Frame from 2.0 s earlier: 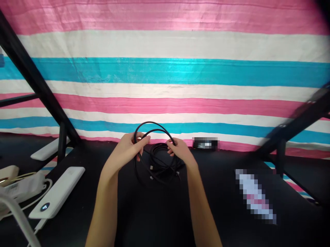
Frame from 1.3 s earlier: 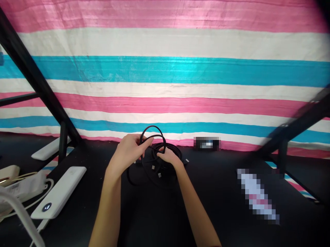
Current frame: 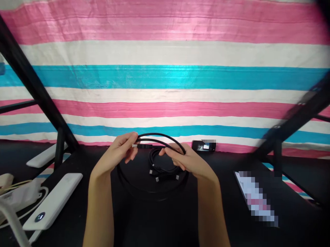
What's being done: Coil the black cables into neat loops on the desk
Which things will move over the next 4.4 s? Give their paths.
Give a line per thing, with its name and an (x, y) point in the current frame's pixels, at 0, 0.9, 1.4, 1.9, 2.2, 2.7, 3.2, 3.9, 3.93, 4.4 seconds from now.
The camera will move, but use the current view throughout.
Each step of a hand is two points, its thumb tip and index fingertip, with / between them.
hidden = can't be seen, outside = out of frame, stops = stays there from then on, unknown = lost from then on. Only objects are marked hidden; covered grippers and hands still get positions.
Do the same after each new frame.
black HDMI cable: (154, 163) (171, 142) (183, 128) (169, 130) (164, 130) (157, 140) (161, 152) (153, 139) (152, 137) (163, 131)
left hand: (140, 133)/(135, 148) (149, 137)/(147, 135) (162, 134)/(168, 135) (142, 124)/(152, 133) (127, 121)/(143, 129) (148, 133)/(143, 150) (154, 137)/(143, 158) (118, 118)/(115, 142) (116, 118)/(114, 142) (122, 121)/(128, 141)
right hand: (164, 148)/(159, 156) (204, 133)/(197, 144) (221, 138)/(209, 148) (178, 132)/(179, 136) (179, 132)/(180, 134) (170, 139)/(181, 118) (177, 136)/(174, 137) (188, 135)/(176, 145) (191, 135)/(177, 145) (210, 124)/(186, 123)

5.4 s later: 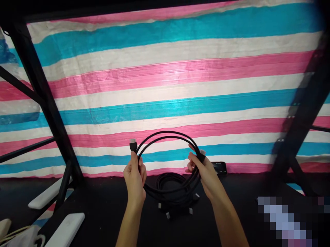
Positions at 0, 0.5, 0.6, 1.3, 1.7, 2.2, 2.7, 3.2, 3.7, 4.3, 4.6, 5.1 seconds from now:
black HDMI cable: (169, 163) (171, 172) (171, 179) (170, 191) (167, 175) (160, 169) (149, 161) (167, 173) (163, 176) (172, 167) (179, 156) (159, 172)
left hand: (134, 152)/(141, 166) (147, 152)/(147, 168) (151, 154)/(150, 170) (168, 169)/(156, 181) (147, 156)/(138, 173) (129, 156)/(124, 175) (107, 158)/(112, 178) (142, 150)/(135, 168) (139, 149)/(138, 167) (138, 149)/(160, 156) (156, 154)/(163, 152) (132, 155)/(140, 174)
right hand: (189, 152)/(188, 146) (197, 149)/(196, 156) (191, 152)/(192, 158) (176, 168)/(173, 166) (175, 164)/(173, 164) (184, 173)/(180, 158) (182, 166)/(184, 171) (186, 152)/(172, 162) (175, 160)/(168, 161) (193, 149)/(193, 154) (203, 147)/(201, 149) (181, 163)/(183, 152)

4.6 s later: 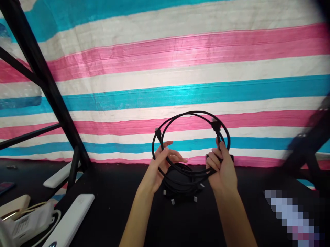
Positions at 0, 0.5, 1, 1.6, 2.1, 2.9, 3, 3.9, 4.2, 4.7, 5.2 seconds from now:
black HDMI cable: (191, 148) (169, 163) (181, 190) (176, 165) (186, 178) (186, 180) (188, 173) (175, 141) (181, 145) (177, 167) (167, 146)
left hand: (167, 145)/(173, 143) (142, 145)/(149, 164) (181, 169)/(176, 179) (153, 151)/(147, 162) (170, 154)/(159, 166) (174, 151)/(168, 168) (174, 153)/(165, 164) (155, 150)/(158, 169) (162, 145)/(159, 159) (156, 141)/(153, 160) (130, 140)/(137, 159)
right hand: (220, 140)/(216, 141) (192, 155)/(193, 143) (186, 158)/(183, 164) (190, 151)/(192, 164) (210, 147)/(190, 153) (193, 157)/(190, 154) (203, 152)/(201, 150) (187, 149)/(194, 163) (196, 146)/(205, 159) (199, 143)/(186, 150) (178, 155)/(195, 173)

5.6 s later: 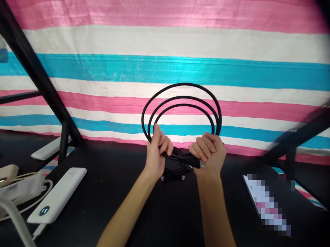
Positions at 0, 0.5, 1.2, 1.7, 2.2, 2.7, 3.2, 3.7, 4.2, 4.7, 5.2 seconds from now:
black HDMI cable: (182, 122) (187, 124) (173, 137) (193, 128) (189, 128) (178, 145) (172, 147) (165, 152) (172, 157) (177, 161) (168, 156)
left hand: (158, 122)/(158, 146) (176, 135)/(171, 139) (155, 130)/(156, 127) (164, 134)/(162, 138) (171, 134)/(175, 138) (166, 132)/(153, 144) (162, 132)/(152, 142) (159, 133)/(150, 141) (166, 137)/(155, 145) (177, 147)/(163, 155) (168, 143)/(157, 147)
right hand: (203, 132)/(213, 151) (202, 134)/(209, 154) (196, 128)/(189, 126) (223, 125)/(211, 124) (215, 129)/(207, 130) (189, 131)/(197, 120) (188, 131)/(190, 116) (178, 133)/(174, 129) (180, 136)/(175, 133) (178, 144)/(173, 139) (176, 142)/(169, 132)

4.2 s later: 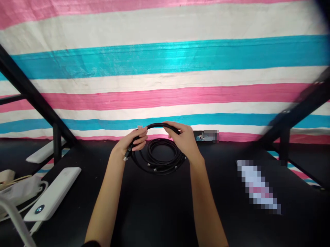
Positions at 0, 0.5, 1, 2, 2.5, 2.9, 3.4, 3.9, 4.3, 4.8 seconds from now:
black HDMI cable: (157, 148) (162, 151) (150, 147) (146, 144) (153, 137) (154, 132) (160, 127) (167, 118) (156, 133) (152, 138)
left hand: (149, 128)/(140, 138) (162, 137)/(147, 146) (149, 134)/(140, 139) (140, 128)/(122, 140) (134, 117)/(123, 133) (126, 116)/(125, 130) (136, 117)/(136, 131) (149, 122)/(142, 148) (146, 123)/(131, 139) (136, 120)/(123, 134)
right hand: (164, 127)/(160, 125) (162, 135)/(158, 130) (155, 132)/(150, 124) (155, 128)/(154, 131) (169, 126)/(174, 139) (177, 119)/(166, 131) (183, 116)/(191, 137) (188, 117)/(189, 137) (174, 116)/(171, 114) (164, 122)/(164, 109)

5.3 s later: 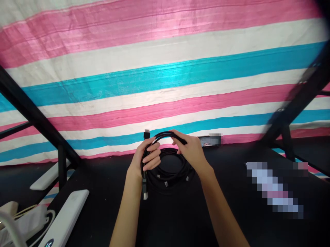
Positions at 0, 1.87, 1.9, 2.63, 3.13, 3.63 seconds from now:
black HDMI cable: (168, 160) (166, 149) (164, 148) (168, 157) (169, 162) (172, 163)
left hand: (155, 136)/(146, 151) (180, 160)/(157, 180) (173, 151)/(155, 173) (162, 154)/(159, 171) (163, 165)/(157, 179) (163, 166)/(158, 175)
right hand: (172, 137)/(169, 131) (166, 136)/(171, 144) (169, 134)/(172, 142) (176, 153)/(177, 153) (176, 152)/(177, 151) (179, 150)/(179, 147)

